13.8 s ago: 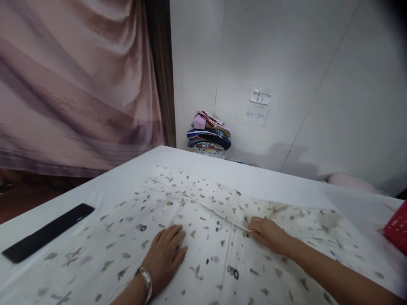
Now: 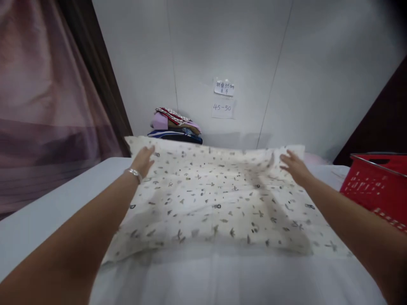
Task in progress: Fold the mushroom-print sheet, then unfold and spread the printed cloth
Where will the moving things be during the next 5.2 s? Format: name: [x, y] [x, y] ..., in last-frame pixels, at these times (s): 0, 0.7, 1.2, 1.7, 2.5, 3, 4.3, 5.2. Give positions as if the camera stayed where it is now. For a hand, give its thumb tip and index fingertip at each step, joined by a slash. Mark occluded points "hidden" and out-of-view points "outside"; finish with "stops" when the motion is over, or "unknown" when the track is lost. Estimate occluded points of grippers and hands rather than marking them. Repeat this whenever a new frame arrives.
white printed cloth: [216, 195] [223, 207] [232, 288] outside [198, 247] [197, 247] [164, 297] [160, 299]
right hand: [285, 157]/[286, 151] [337, 247]/[314, 230] unknown

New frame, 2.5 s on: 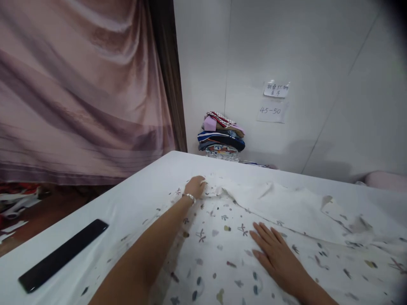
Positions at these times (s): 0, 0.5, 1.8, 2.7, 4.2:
white printed cloth: [245, 244] [244, 245] [225, 274] [224, 274] [213, 285]
left hand: [205, 185]/[205, 182] [201, 182]/[202, 181] [191, 226]/[189, 223] [197, 226]/[200, 225] [187, 221]/[190, 218]
right hand: [258, 256]/[250, 234] [258, 254]/[250, 233] [208, 200]/[206, 199] [201, 207]/[194, 207] [196, 224]/[184, 216]

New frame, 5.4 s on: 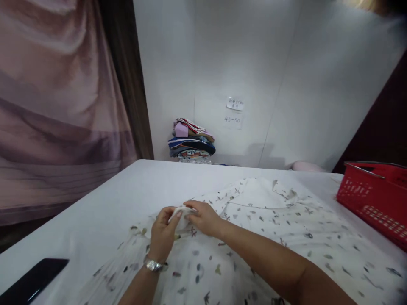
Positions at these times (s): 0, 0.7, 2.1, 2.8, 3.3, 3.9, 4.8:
white printed cloth: [245, 241] [229, 253] [230, 249] [227, 253] [233, 268] [250, 279] [289, 263]
left hand: [180, 212]/[178, 210] [167, 210]/[163, 211] [153, 208]/[147, 209] [150, 208]/[147, 211] [160, 214]/[156, 216] [153, 236]/[154, 228] [206, 245]/[197, 243]
right hand: [188, 215]/[183, 208] [214, 206]/[209, 198] [219, 198]/[215, 195] [228, 203]/[231, 208] [214, 235]/[208, 221] [202, 245]/[206, 252] [225, 241]/[220, 233]

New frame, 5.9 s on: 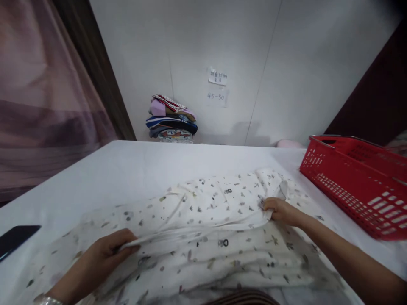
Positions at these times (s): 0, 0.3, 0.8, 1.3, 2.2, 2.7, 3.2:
left hand: [139, 243]/[135, 248] [138, 257]/[138, 262] [135, 262]/[135, 257] [134, 267]/[136, 261] stops
right hand: [269, 211]/[265, 210] [268, 211]/[262, 208] [260, 207]/[256, 209] [263, 226]/[259, 229] [259, 228]/[257, 232] [261, 230]/[255, 230] [262, 207]/[256, 209]

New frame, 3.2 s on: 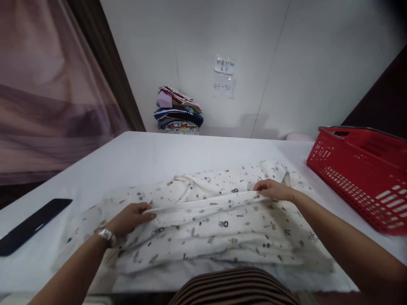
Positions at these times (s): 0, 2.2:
right hand: [261, 194]/[255, 196] [244, 198]/[246, 201]

